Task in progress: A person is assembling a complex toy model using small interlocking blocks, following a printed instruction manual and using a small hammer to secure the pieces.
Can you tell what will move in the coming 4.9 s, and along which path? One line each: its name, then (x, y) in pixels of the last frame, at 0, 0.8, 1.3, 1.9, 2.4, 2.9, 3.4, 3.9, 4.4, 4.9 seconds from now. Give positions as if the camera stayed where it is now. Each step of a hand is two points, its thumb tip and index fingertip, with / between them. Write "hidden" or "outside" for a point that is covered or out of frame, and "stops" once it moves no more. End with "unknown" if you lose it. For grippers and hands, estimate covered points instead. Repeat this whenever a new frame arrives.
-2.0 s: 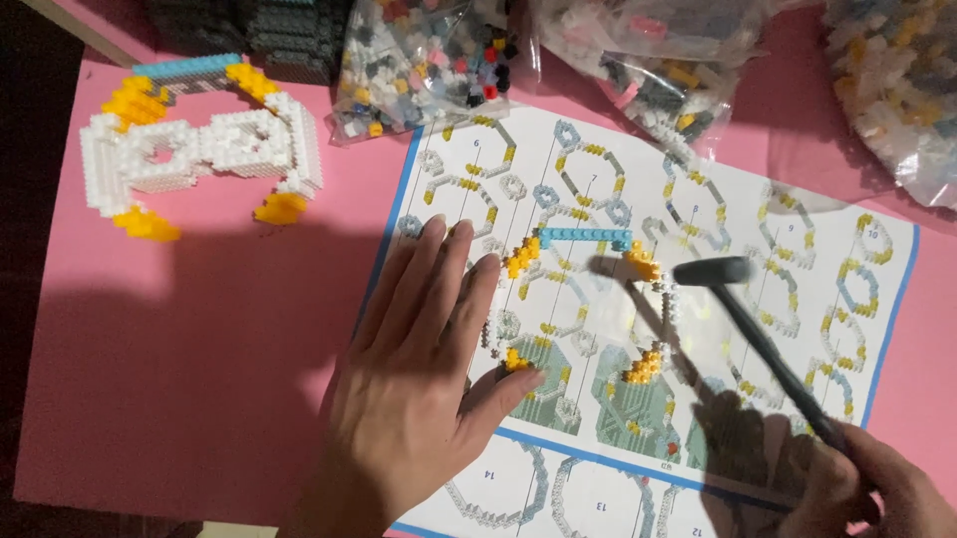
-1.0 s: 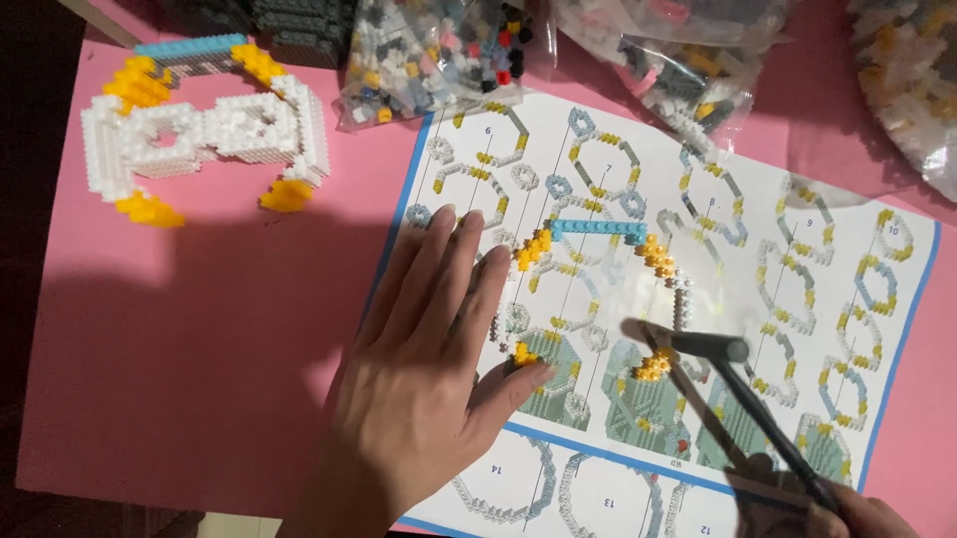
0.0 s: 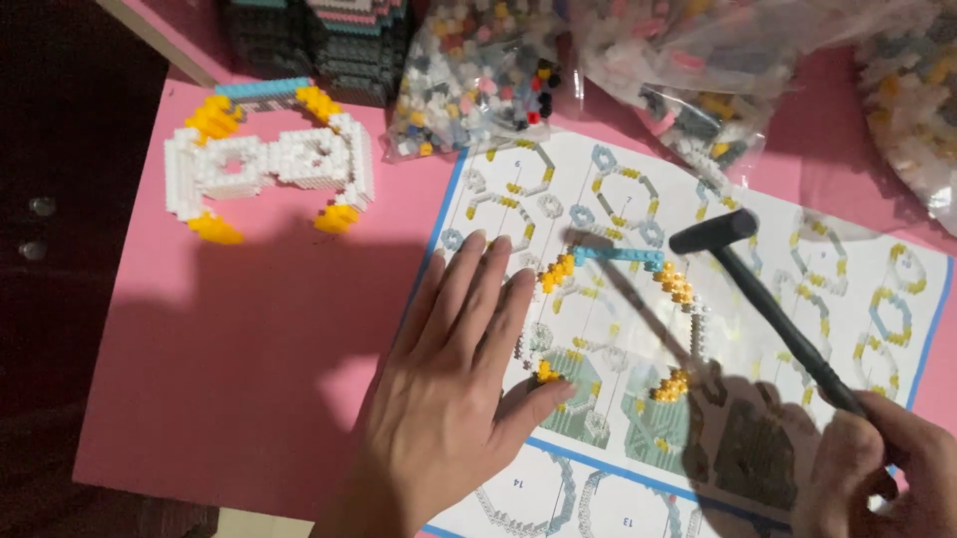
small black hammer: (781, 323) (734, 337) (700, 330) (798, 321) (782, 399) (807, 429) (769, 457) (825, 447) (691, 391) (680, 408)
thin open ring of blue, yellow and white blocks: (613, 317) (616, 324) (617, 325) (620, 351) (633, 384) (634, 385) (632, 382) (630, 381) (623, 387) (618, 389)
left hand: (576, 389)/(528, 272) (574, 390)/(531, 274) (575, 393)/(528, 275) (561, 396)/(544, 282) (577, 411)/(581, 299) (582, 410)/(578, 299) (584, 408)/(578, 295) (585, 413)/(572, 293) (568, 402)/(561, 300) (590, 433)/(550, 298)
right hand: (846, 411)/(838, 394) (771, 404)/(774, 386) (754, 392)/(755, 377) (858, 398)/(862, 392) (839, 467)/(822, 445) (847, 497)/(847, 484) (883, 510)/(832, 508) (851, 494)/(818, 477) (773, 459)/(762, 438) (743, 459)/(729, 449)

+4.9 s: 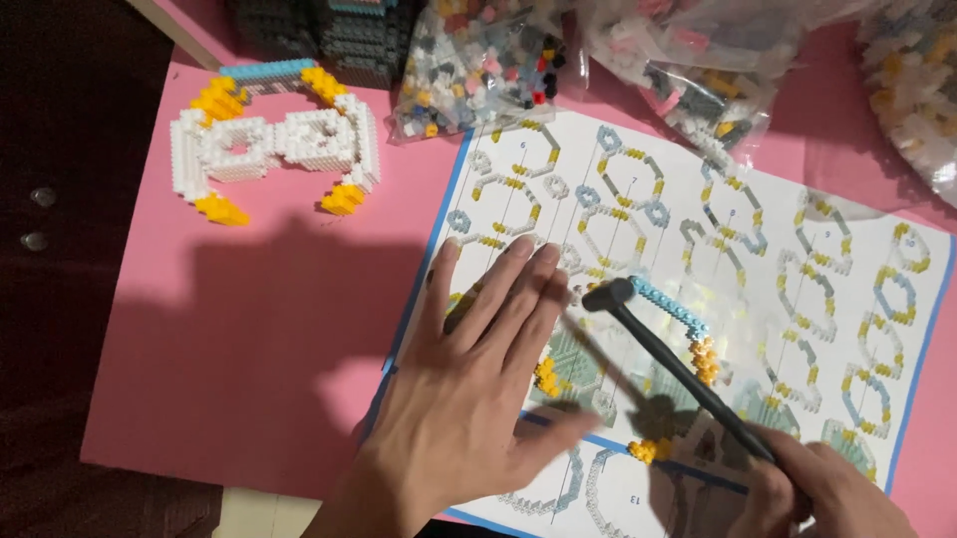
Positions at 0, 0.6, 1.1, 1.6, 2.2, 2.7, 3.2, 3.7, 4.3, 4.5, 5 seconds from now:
small black hammer: (691, 381) (647, 409) (671, 466) (727, 449) outside (857, 341) stops
thin open ring of blue, yellow and white blocks: (628, 365) (625, 362) (625, 362) (642, 363) (673, 407) (634, 377) (659, 428) (675, 472) (657, 442) (653, 438) (619, 459)
block ring assembly with white two-holed crosspiece: (274, 142) (274, 142) (274, 142) (274, 142) (274, 142) (274, 142) (274, 142) (276, 142) (274, 149) (274, 158) (284, 242)
left hand: (600, 407)/(559, 275) (608, 445)/(519, 247) (606, 447)/(522, 253) (599, 393)/(571, 290) (589, 408)/(566, 365) (223, 283)/(25, 73) (248, 248)/(122, 60) (253, 240)/(133, 37) (258, 254)/(132, 45) (253, 265)/(130, 58) (270, 354)/(145, 154)
right hand: (750, 437)/(736, 429) (705, 478)/(703, 450) (732, 530)/(721, 492) unknown

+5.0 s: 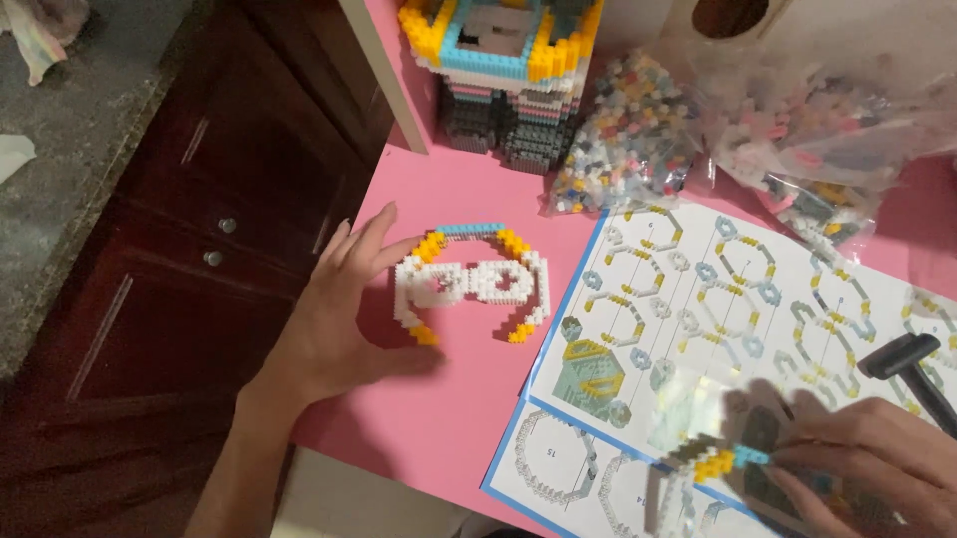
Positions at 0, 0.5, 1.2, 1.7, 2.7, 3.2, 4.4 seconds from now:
thin open ring of blue, yellow and white blocks: (736, 505) (594, 423) (458, 277) (449, 280) (453, 277) (452, 279) hidden
left hand: (444, 367)/(396, 212) (427, 405)/(364, 232) (440, 379)/(387, 208) (442, 354)/(413, 233) (442, 358)/(406, 237) (443, 363)/(404, 226) (503, 271)/(445, 175)
right hand: (769, 478)/(771, 459) (592, 378)/(588, 349) (460, 227)/(469, 224) (452, 235)/(464, 208) (493, 356)/(476, 216) (509, 385)/(483, 215) (430, 389)/(416, 217)

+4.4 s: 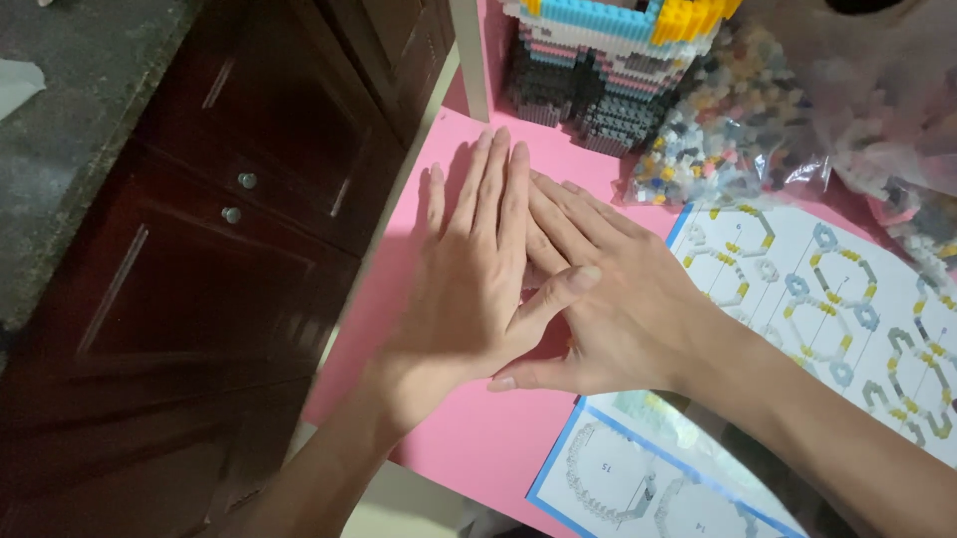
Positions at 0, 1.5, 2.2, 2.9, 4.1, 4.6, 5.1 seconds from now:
thin open ring of blue, yellow and white blocks: hidden (549, 282) (555, 288) (546, 281) (533, 205) (529, 196) (529, 196)
block ring assembly with white two-holed crosspiece: hidden (548, 282) (559, 297) (545, 285) (531, 219) (528, 210) (528, 210)
left hand: (587, 268)/(522, 148) (603, 326)/(531, 172) (489, 290)/(484, 143) (499, 364)/(473, 234) (473, 265)/(451, 158) (422, 297)/(395, 207) outside
right hand: (486, 390)/(489, 195) (514, 369)/(526, 199) (566, 388)/(590, 169) (616, 373)/(620, 245) (594, 276)/(614, 195) (720, 406)/(779, 349) unknown

